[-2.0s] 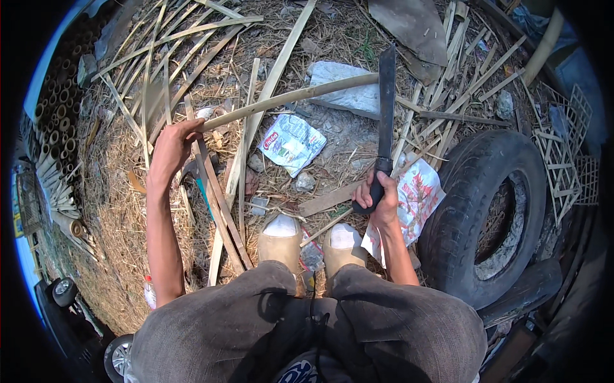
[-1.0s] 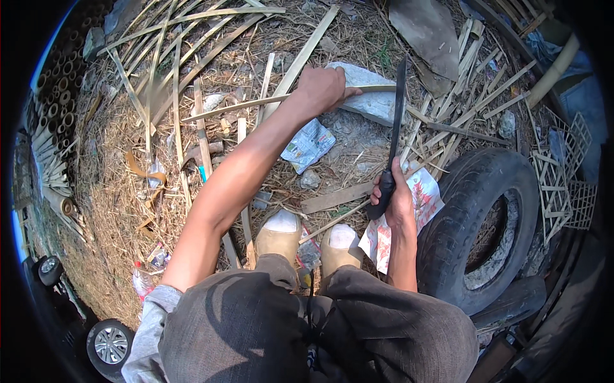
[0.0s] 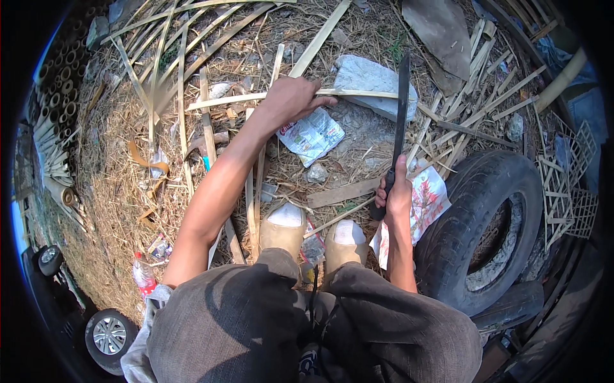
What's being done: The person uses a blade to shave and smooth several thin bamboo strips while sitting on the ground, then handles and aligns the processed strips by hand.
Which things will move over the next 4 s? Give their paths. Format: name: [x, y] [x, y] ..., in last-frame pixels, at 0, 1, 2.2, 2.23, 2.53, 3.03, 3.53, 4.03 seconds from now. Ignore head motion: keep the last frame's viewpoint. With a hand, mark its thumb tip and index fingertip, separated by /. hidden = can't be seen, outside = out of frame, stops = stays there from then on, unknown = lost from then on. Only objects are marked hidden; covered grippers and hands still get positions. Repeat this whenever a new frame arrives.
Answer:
machete with black handle: [400, 132] [389, 128] [367, 114] [367, 111] [368, 93] [426, 103] [427, 92] [554, 53]
thin bamboo strip: [297, 93] [320, 120] [321, 126] [310, 120] [258, 11] outside outside hidden
left hand: [336, 105]/[311, 90] [325, 130]/[322, 122] [310, 113]/[330, 104] [299, 111]/[323, 93] outside/[315, 25] outside/[411, 8] unknown
right hand: [406, 158]/[387, 186] [390, 168]/[388, 199] [373, 132]/[376, 162] [375, 130]/[376, 163] [380, 117]/[374, 163] [435, 136]/[404, 179] [441, 120]/[425, 165] [571, 74]/[537, 147]

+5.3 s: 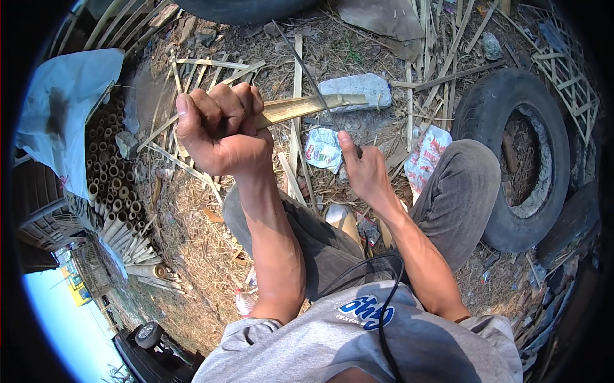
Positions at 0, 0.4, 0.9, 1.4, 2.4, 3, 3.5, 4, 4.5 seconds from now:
machete with black handle: [321, 100] [354, 114] [325, 103] [364, 111] [344, 135] [373, 170] [378, 186] [383, 200] [391, 192]
thin bamboo strip: [276, 111] [270, 110] [254, 112] [263, 106] [255, 113] [244, 120] [239, 125] [254, 118] [270, 129]
left hand: [178, 99]/[213, 127] [173, 104]/[205, 128] [169, 120]/[204, 133] [165, 108]/[194, 129] [163, 116]/[185, 134] [162, 127]/[194, 140] [165, 137]/[199, 150] [181, 163]/[225, 175] [199, 189]/[243, 190]
right hand: [347, 129]/[356, 166] [357, 120]/[364, 161] [340, 123]/[354, 162] [373, 119]/[370, 154] [360, 164]/[377, 201] [403, 213]/[432, 240] [404, 235]/[419, 261] [404, 246]/[420, 285] [416, 229]/[431, 271]

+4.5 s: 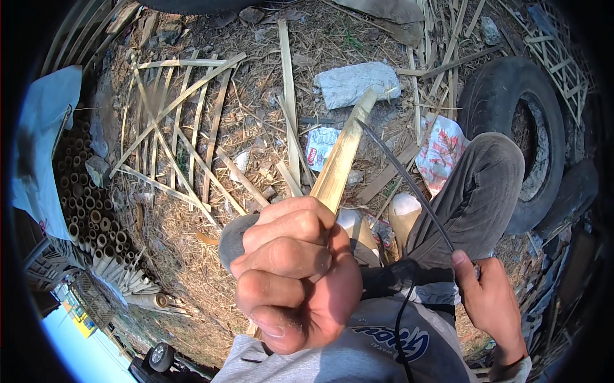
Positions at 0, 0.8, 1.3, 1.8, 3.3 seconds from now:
machete with black handle: [428, 208] [355, 134] [355, 111] [362, 86] [478, 33]
thin bamboo strip: [330, 184] [318, 179] [278, 151] [282, 145] [326, 117]
left hand: [250, 323]/[303, 285] [199, 296]/[259, 280] [149, 223]/[199, 227] [173, 152]/[225, 166] [133, 96]/[222, 118]
right hand: [462, 249]/[472, 283] [377, 164]/[396, 194] [377, 128]/[383, 175] [380, 102]/[384, 150] [509, 51]/[465, 122]

